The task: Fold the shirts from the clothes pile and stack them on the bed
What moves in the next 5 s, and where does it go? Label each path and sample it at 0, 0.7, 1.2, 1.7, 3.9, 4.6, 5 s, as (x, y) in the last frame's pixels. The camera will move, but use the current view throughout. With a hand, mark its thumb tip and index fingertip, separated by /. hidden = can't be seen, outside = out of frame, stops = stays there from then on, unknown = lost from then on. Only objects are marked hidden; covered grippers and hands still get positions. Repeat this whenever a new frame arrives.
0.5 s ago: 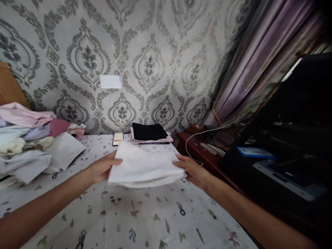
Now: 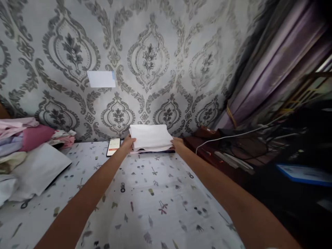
folded plain white shirt: (151, 137) (154, 138) (152, 139) (155, 134) outside outside (116, 244)
left hand: (139, 138)/(136, 130) (132, 148)/(128, 144) (136, 134)/(133, 136) (135, 125)/(134, 119) outside (82, 229)/(78, 227) (100, 233)/(107, 208)
right hand: (166, 132)/(167, 133) (137, 135)/(139, 132) (167, 135)/(171, 134) (170, 122)/(171, 124) outside (142, 217)/(149, 229) (143, 211)/(144, 213)

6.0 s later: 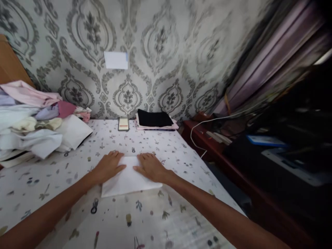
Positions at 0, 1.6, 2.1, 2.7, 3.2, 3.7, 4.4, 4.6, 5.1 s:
folded plain white shirt: (130, 176) (154, 113) stops
white T-shirt with orange print: (16, 116) (16, 116) (16, 116) (16, 116) (16, 116) (16, 116) (16, 116) (16, 116) outside
off-white garment with dark edge: (74, 132) (74, 132) (74, 132) (74, 132) (77, 128) (64, 123) (76, 134) stops
left hand: (125, 164)/(124, 156) (114, 158)/(115, 162) (114, 160)/(116, 162) (104, 155)/(108, 153) (71, 130)/(75, 131) (48, 104)/(41, 105) (70, 123)/(68, 126) (39, 120)/(44, 117) outside
right hand: (133, 166)/(136, 158) (153, 112)/(152, 114) (142, 113)/(144, 110) (144, 116)/(144, 114) (129, 157)/(124, 155) (130, 157)/(125, 156) (127, 157)/(124, 158) stops

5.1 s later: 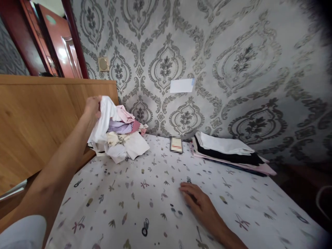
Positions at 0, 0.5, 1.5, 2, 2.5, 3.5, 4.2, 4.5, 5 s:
white T-shirt with orange print: (103, 122) (192, 202) (195, 192) hidden outside outside (201, 248) outside (209, 245)
left hand: (102, 96)/(102, 99) (173, 234)/(180, 224) (176, 150)/(176, 148) unknown
right hand: (183, 192)/(178, 191) (215, 178)/(191, 174) (251, 178)/(256, 175) unknown

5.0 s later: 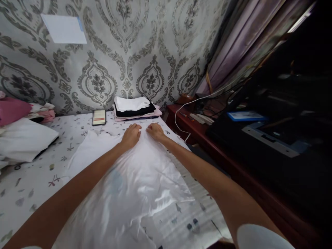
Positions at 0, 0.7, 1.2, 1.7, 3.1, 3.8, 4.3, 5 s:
white T-shirt with orange print: (132, 178) (134, 179) (130, 180) (124, 192) (131, 184) (131, 184) (135, 180) (129, 182)
left hand: (139, 132)/(142, 130) (144, 122)/(145, 124) (140, 118)/(141, 118) (145, 120)/(144, 121) (146, 126)/(147, 127) (145, 125)/(147, 126) (146, 123)/(148, 123) (121, 150)/(123, 143)
right hand: (148, 130)/(148, 129) (146, 123)/(149, 127) (173, 191)/(181, 200) (171, 216)/(167, 233) (185, 186)/(182, 181) (185, 183)/(184, 171) (152, 139)/(155, 140) (139, 141)/(138, 135)

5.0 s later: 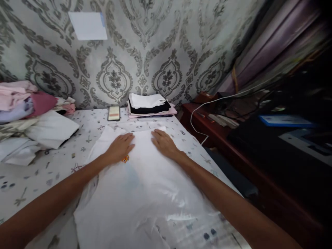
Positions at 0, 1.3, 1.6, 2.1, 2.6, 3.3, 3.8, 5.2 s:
white T-shirt with orange print: (141, 178) (136, 178) (136, 177) (132, 182) (129, 186) (133, 184) (133, 175) (130, 174)
left hand: (134, 146)/(136, 140) (99, 142)/(98, 140) (105, 146)/(107, 137) (97, 160)/(100, 146) outside/(111, 244) outside unknown
right hand: (152, 139)/(151, 134) (124, 128)/(122, 128) (124, 132)/(120, 127) (109, 184)/(104, 174) (152, 233)/(145, 221) (213, 214)/(201, 207) (213, 205)/(210, 206) (219, 211)/(215, 198)

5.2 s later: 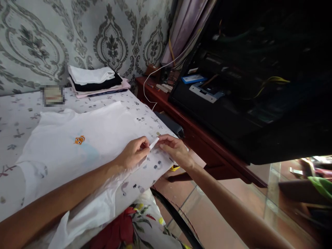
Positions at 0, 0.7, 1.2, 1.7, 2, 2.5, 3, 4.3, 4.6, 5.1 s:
white T-shirt with orange print: (88, 149) (89, 151) (90, 152) (95, 152) (102, 151) (104, 152) (105, 150) (105, 160) (107, 163) (105, 164)
left hand: (150, 149)/(148, 149) (150, 147)/(149, 149) (144, 150)/(153, 148) (136, 132)/(139, 131) (117, 102)/(116, 101) (117, 100)/(116, 98) (98, 132)/(100, 121) (43, 155)/(59, 150) (46, 167)/(63, 168) (24, 153)/(30, 141)
right hand: (159, 145)/(157, 140) (160, 141)/(161, 144) (161, 142)/(160, 138) (161, 147)/(157, 146) (159, 147)/(155, 151) (159, 148)/(161, 155) (110, 123)/(106, 116) (128, 116)/(127, 117) (130, 118)/(128, 119) (92, 149)/(86, 142)

